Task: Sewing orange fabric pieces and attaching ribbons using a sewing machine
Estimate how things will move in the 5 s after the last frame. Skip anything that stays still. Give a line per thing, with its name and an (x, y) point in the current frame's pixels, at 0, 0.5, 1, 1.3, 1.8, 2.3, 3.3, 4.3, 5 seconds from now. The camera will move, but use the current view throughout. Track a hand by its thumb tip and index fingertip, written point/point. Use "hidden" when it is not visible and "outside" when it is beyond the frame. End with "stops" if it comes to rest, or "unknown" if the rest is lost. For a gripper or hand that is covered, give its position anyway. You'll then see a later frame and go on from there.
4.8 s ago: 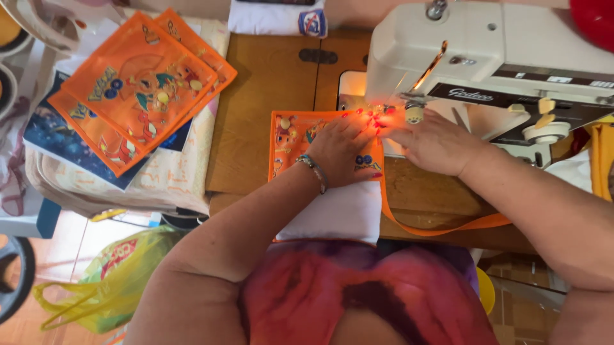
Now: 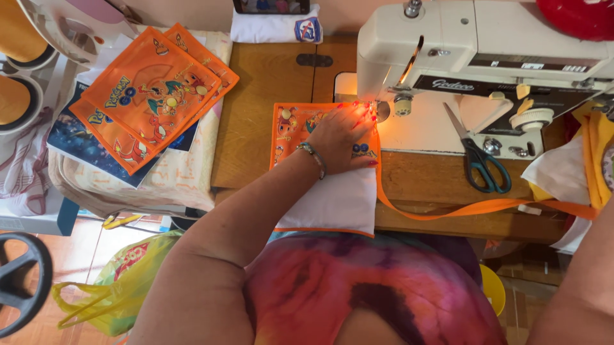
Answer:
long orange ribbon: (436, 218) (436, 218) (436, 218) (436, 218) (436, 218) (436, 218) (470, 207) (458, 213) (457, 213)
left hand: (379, 161)/(373, 122) (379, 163)/(374, 122) (376, 162)/(374, 120) (375, 159)/(373, 118) (378, 159)/(372, 118) (378, 156)/(372, 118) (367, 147)/(369, 130) (362, 149)/(367, 132) (361, 150)/(367, 133)

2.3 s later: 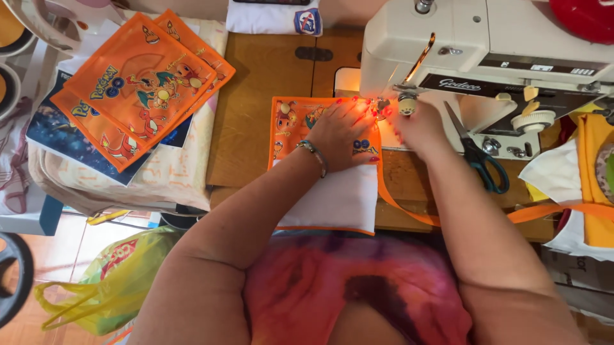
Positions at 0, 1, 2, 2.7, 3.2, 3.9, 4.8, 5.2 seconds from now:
long orange ribbon: (422, 218) (471, 213) (459, 219) (459, 219) (459, 215) (460, 217) (465, 211) (472, 210)
left hand: (378, 159)/(372, 120) (366, 149)/(368, 132) (362, 151)/(367, 134) (361, 152)/(367, 134) (362, 152)/(369, 134) (362, 152)/(373, 131) (367, 149)/(369, 128) (371, 142)/(369, 122)
right hand: (393, 114)/(396, 122) (377, 142)/(386, 134) (373, 148)/(383, 138) (383, 144)/(385, 136) (375, 148)/(379, 138) (374, 152)/(373, 144) (375, 146)/(374, 137) (376, 137)/(375, 132)

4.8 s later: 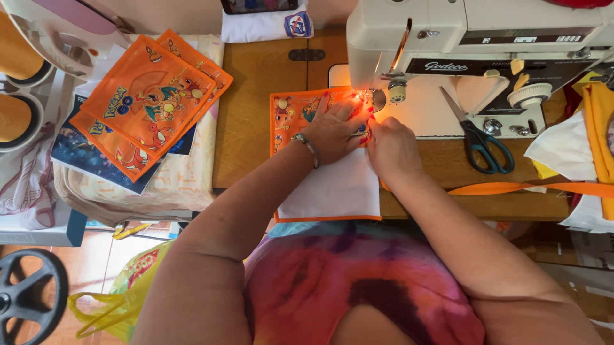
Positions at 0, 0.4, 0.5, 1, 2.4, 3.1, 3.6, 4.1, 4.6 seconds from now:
orange and white printed fabric piece: (324, 154) (325, 149) (324, 147) (324, 141) (324, 137) (324, 136) (323, 136) (322, 135) (322, 130)
left hand: (363, 139)/(365, 119) (366, 133)/(364, 113) (367, 132)/(363, 112) (365, 126)/(360, 99) (360, 146)/(367, 129) (358, 148)/(366, 131) (362, 148)/(368, 126) (366, 152)/(363, 126) (364, 145)/(359, 122)
right hand: (371, 136)/(370, 127) (372, 128)/(370, 123) (372, 126)/(371, 121) (373, 123)/(377, 126) (377, 135)/(377, 125) (375, 135)/(375, 128) (371, 138)/(372, 137) (372, 139)/(373, 139) (371, 134)/(371, 133)

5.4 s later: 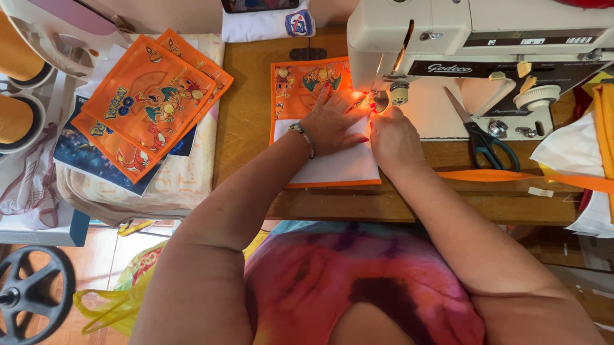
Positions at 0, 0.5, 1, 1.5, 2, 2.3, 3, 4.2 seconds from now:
orange and white printed fabric piece: (323, 123) (325, 120) (323, 115) (323, 115) (321, 114) (321, 112) (319, 101) (314, 110)
long orange ribbon: (465, 175) (464, 174) (465, 163) (463, 156) (463, 156) (463, 155) (462, 153) (500, 168)
left hand: (367, 140)/(364, 115) (369, 143)/(366, 115) (368, 150)/(366, 114) (364, 151)/(367, 114) (364, 151)/(370, 117) (364, 148)/(369, 115) (365, 136)/(368, 108) (365, 151)/(382, 126)
right hand: (374, 127)/(377, 130) (375, 122)/(380, 125) (380, 122)/(379, 119) (374, 132)/(373, 129) (373, 134)/(373, 132) (373, 131)/(372, 126) (371, 122)/(372, 117) outside

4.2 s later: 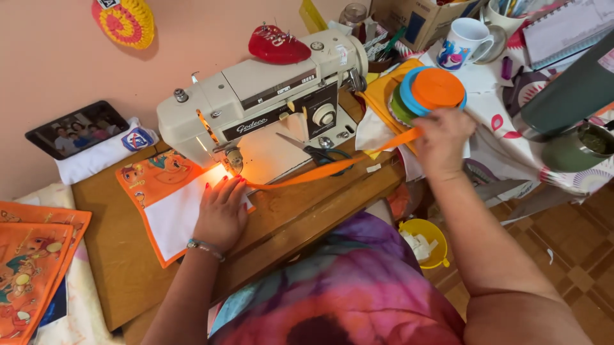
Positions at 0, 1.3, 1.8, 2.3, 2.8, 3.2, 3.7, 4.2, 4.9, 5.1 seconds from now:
orange and white printed fabric piece: (180, 198) (183, 197) (183, 198) (196, 189) (192, 190) (195, 189) (191, 193) (190, 189) stops
long orange ribbon: (341, 166) (346, 87) (357, 120) (368, 153) (379, 186) (382, 184) (319, 220) (329, 214) stops
scissors with black and teal handles: (317, 154) (317, 154) (317, 154) (317, 154) (317, 154) (317, 154) (317, 154) (323, 161) (294, 189) (287, 188)
left hand: (245, 207)/(246, 181) (243, 207)/(245, 182) (246, 208)/(245, 183) (246, 208)/(244, 185) (238, 225)/(237, 204) (255, 220)/(251, 198) (260, 204)/(257, 206) (233, 196)/(235, 205) (235, 194)/(234, 204) (239, 197)/(237, 202)
right hand: (421, 133)/(414, 127) outside unknown

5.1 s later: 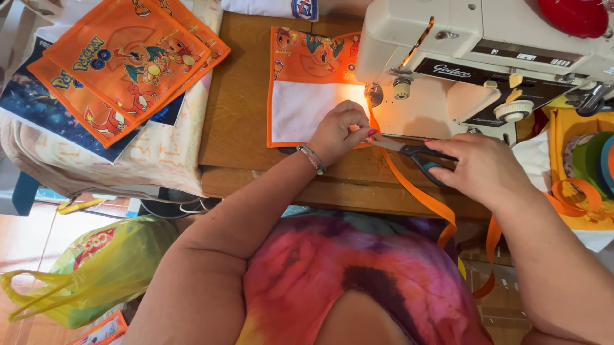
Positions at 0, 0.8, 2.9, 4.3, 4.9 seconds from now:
orange and white printed fabric piece: (319, 87) (317, 86) (337, 94) (315, 87) (315, 86)
long orange ribbon: (427, 200) (426, 198) (416, 178) (503, 202) (410, 178)
scissors with black and teal handles: (413, 151) (408, 151) hidden (474, 143) (474, 143)
left hand: (373, 129)/(367, 132) (376, 133)/(365, 139) (171, 205)/(155, 195) (349, 145)/(358, 127) (355, 138)/(353, 135)
right hand: (435, 170)/(429, 143) (425, 171)/(424, 145) (404, 153)/(402, 147) (363, 140)/(368, 135) (405, 128)/(411, 125)

